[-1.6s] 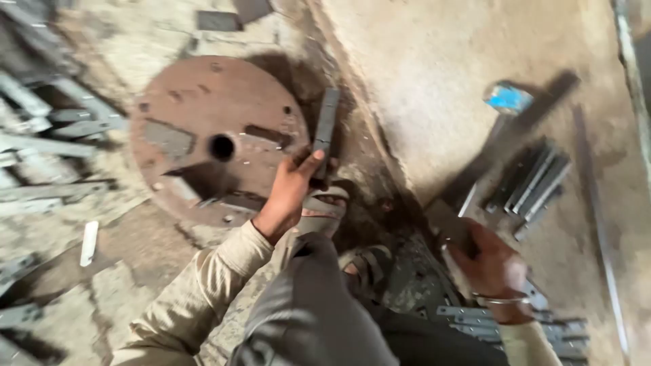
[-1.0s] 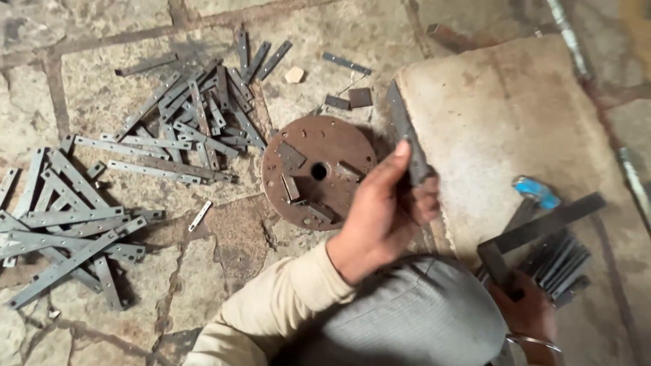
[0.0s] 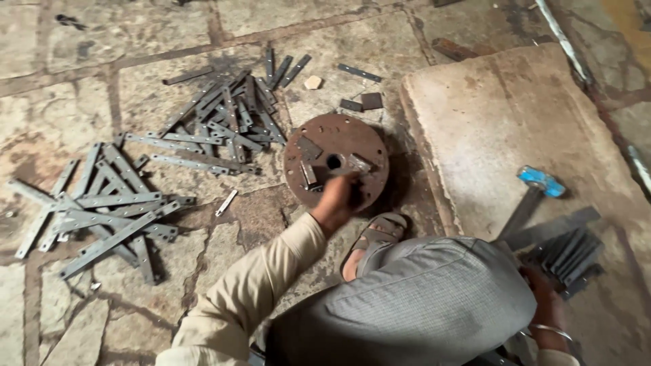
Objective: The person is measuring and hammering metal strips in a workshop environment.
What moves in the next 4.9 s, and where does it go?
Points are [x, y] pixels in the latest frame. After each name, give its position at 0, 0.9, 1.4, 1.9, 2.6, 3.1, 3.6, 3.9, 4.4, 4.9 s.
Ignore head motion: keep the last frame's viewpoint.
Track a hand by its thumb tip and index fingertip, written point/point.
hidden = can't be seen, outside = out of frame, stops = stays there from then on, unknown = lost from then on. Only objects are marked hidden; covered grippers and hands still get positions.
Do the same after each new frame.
steel try square: [539, 234] [598, 245] [577, 310] [573, 319] stops
grey metal strip with holes and yellow mark: hidden hidden [566, 273] [566, 273] [566, 273] [566, 273] [566, 273] [566, 273] [594, 280] [484, 183]
bunch of dark metal strips: [568, 254] [568, 254] [568, 254] [568, 254] [550, 237] [542, 240] stops
left hand: [357, 173]/[359, 181] [250, 64]/[260, 77] outside [537, 136]/[525, 146] [543, 136]/[526, 143] [553, 92]/[543, 92] [562, 54]/[549, 65] [492, 154]/[480, 160] [461, 189]/[451, 197] [463, 194]/[461, 204]
right hand: [516, 285]/[518, 267] [541, 285]/[562, 273] [533, 330]/[549, 337] [527, 302]/[541, 318] [531, 247]/[551, 252] [560, 269]/[560, 268] [577, 312]/[573, 310] [558, 301]/[560, 310] [580, 287]/[588, 294] [490, 199]/[488, 199]

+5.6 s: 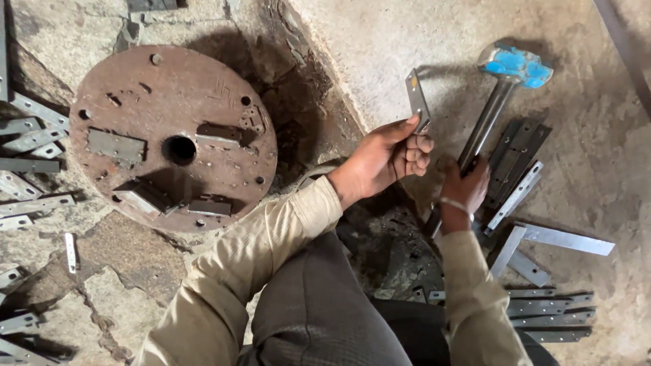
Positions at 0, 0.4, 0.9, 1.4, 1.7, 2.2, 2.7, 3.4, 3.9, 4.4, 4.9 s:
blue-headed hammer: [494, 110] [476, 149] [445, 167] [430, 125] [488, 134] [440, 141] [456, 141] [476, 141] [472, 140] [473, 138] [467, 150]
grey metal strip with holes and yellow mark: [418, 102] [388, 120] [384, 102] [374, 115] [372, 112] [373, 120] [375, 121] [416, 106] [417, 103] [382, 117] [393, 92]
left hand: [410, 119]/[423, 137] [376, 136]/[392, 160] [362, 132]/[354, 144] [358, 136]/[350, 150] [350, 139]/[346, 115] [351, 141]/[338, 149] [353, 140]/[340, 150] [413, 117]/[414, 141] [414, 111]/[419, 133] [364, 139]/[376, 157] [375, 124]/[373, 149]
right hand: [450, 161]/[478, 157] [435, 194]/[439, 192] [426, 205]/[420, 217] [425, 161]/[418, 181] [463, 185]/[444, 193] [420, 190]/[429, 184] [449, 171]/[435, 187] [465, 168]/[449, 186] [457, 166]/[443, 182] [459, 164]/[446, 184] [448, 192]/[430, 203]

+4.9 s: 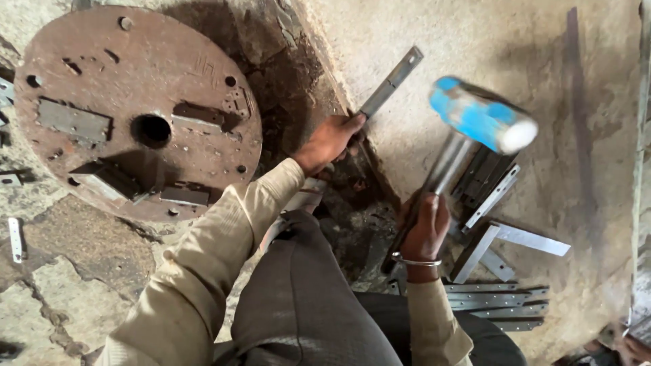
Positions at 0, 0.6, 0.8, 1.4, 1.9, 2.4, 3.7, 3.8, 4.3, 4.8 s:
blue-headed hammer: [455, 155] [456, 169] [427, 130] [438, 131] [448, 135] [445, 134] [445, 129] stops
grey metal strip with holes and yellow mark: [388, 87] [386, 97] [384, 90] [381, 97] [437, 49] [377, 94] [403, 87] stops
left hand: [364, 117]/[359, 143] [362, 121]/[352, 149] [358, 123]/[350, 150] [351, 132]/[345, 136] [436, 68]/[430, 51] [363, 125]/[350, 131] [396, 99]/[405, 118] [399, 94]/[406, 115] [396, 92]/[403, 115] [401, 97]/[409, 120]
right hand: [432, 194]/[413, 203] [433, 197]/[423, 190] [415, 174]/[410, 184] [427, 167]/[421, 183] [436, 164]/[423, 177] [439, 176]/[426, 190] [435, 160]/[423, 176] [427, 161]/[420, 174] stops

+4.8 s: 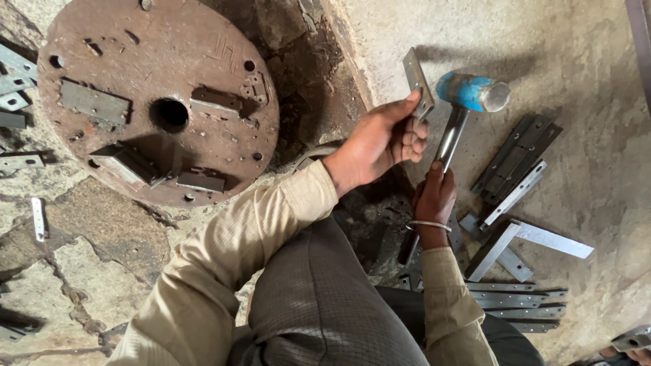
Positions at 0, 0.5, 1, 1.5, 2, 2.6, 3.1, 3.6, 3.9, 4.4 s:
blue-headed hammer: [454, 129] [488, 154] [429, 135] [471, 139] [463, 135] [464, 135] [463, 136] [466, 135] [491, 136] [453, 138]
grey metal strip with holes and yellow mark: [418, 83] [400, 84] [391, 105] [415, 93] [436, 79] [437, 79] [438, 82] [398, 97] [390, 110] [390, 110]
left hand: [413, 96]/[420, 120] [379, 129]/[370, 136] [371, 143]/[363, 148] [399, 105]/[410, 131] [423, 66]/[436, 111] [424, 66]/[439, 112] [426, 66]/[443, 115] [379, 128]/[371, 139] [372, 134]/[354, 145] [372, 135]/[356, 146]
right hand: [440, 162]/[427, 173] [450, 192]/[434, 189] [421, 172]/[421, 182] [453, 166]/[440, 178] [445, 166]/[432, 176] [445, 167]/[432, 176] [443, 168]/[432, 178] [450, 169]/[436, 182] [463, 180]/[445, 190] [448, 176]/[438, 183]

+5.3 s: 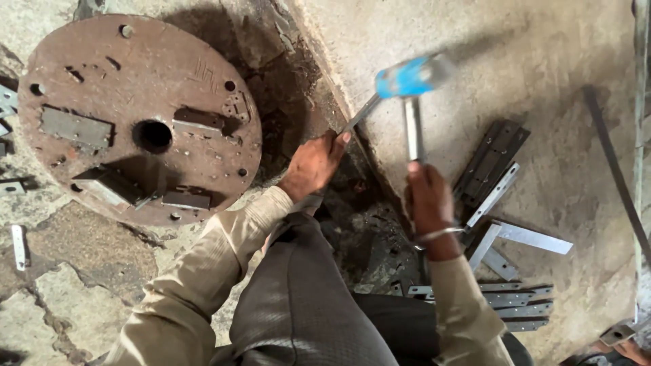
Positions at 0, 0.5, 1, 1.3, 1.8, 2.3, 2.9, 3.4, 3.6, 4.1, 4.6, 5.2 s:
blue-headed hammer: [413, 122] [431, 121] [473, 138] [413, 123] [430, 138] [427, 137] [453, 129] [461, 135] [460, 149] [423, 138] [478, 91] [478, 91]
grey metal strip with holes and yellow mark: [360, 115] [362, 111] [362, 106] [358, 108] [383, 69] [371, 109] [369, 108] [364, 127] [357, 131] [357, 129] [364, 137] [403, 127]
left hand: [346, 136]/[332, 147] [343, 135]/[329, 146] [318, 145]/[333, 118] [322, 149]/[330, 118] [403, 77]/[394, 67] [330, 139]/[330, 129] [330, 135]/[332, 126] [348, 135]/[348, 156] [342, 135]/[344, 156] [339, 141]/[338, 159] [351, 133]/[369, 147] [399, 147]/[399, 137]
right hand: [413, 167]/[410, 183] [423, 162]/[413, 182] [456, 185]/[433, 196] [411, 168]/[409, 183] [424, 170]/[409, 189] [420, 173]/[412, 191] [430, 180]/[422, 193] [434, 187]/[425, 196] [437, 194]/[428, 193] [423, 177]/[417, 183] [467, 146]/[480, 141] [461, 220]/[472, 223]

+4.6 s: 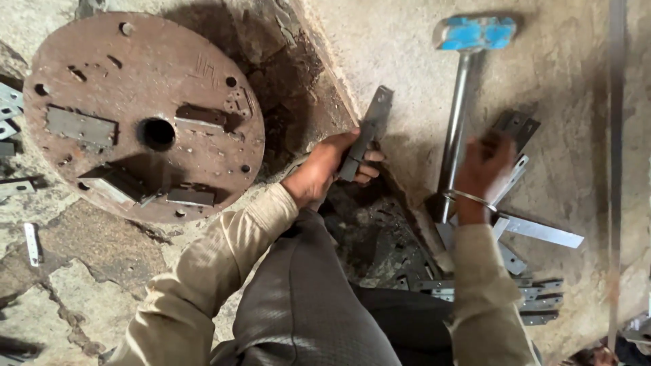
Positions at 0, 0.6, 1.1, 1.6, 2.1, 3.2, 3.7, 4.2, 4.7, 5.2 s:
grey metal strip with holes and yellow mark: [366, 132] [405, 120] outside outside outside outside outside outside outside outside
left hand: [353, 129]/[372, 142] [401, 140]/[401, 131] outside outside outside outside outside outside outside outside
right hand: [471, 141]/[484, 136] [465, 218]/[477, 221] [612, 288]/outside outside/[649, 365] [538, 354]/[609, 351] [524, 337]/[596, 336] [525, 338]/[595, 338] [544, 344]/[618, 340] [542, 356]/[624, 363] [531, 347]/[611, 352]

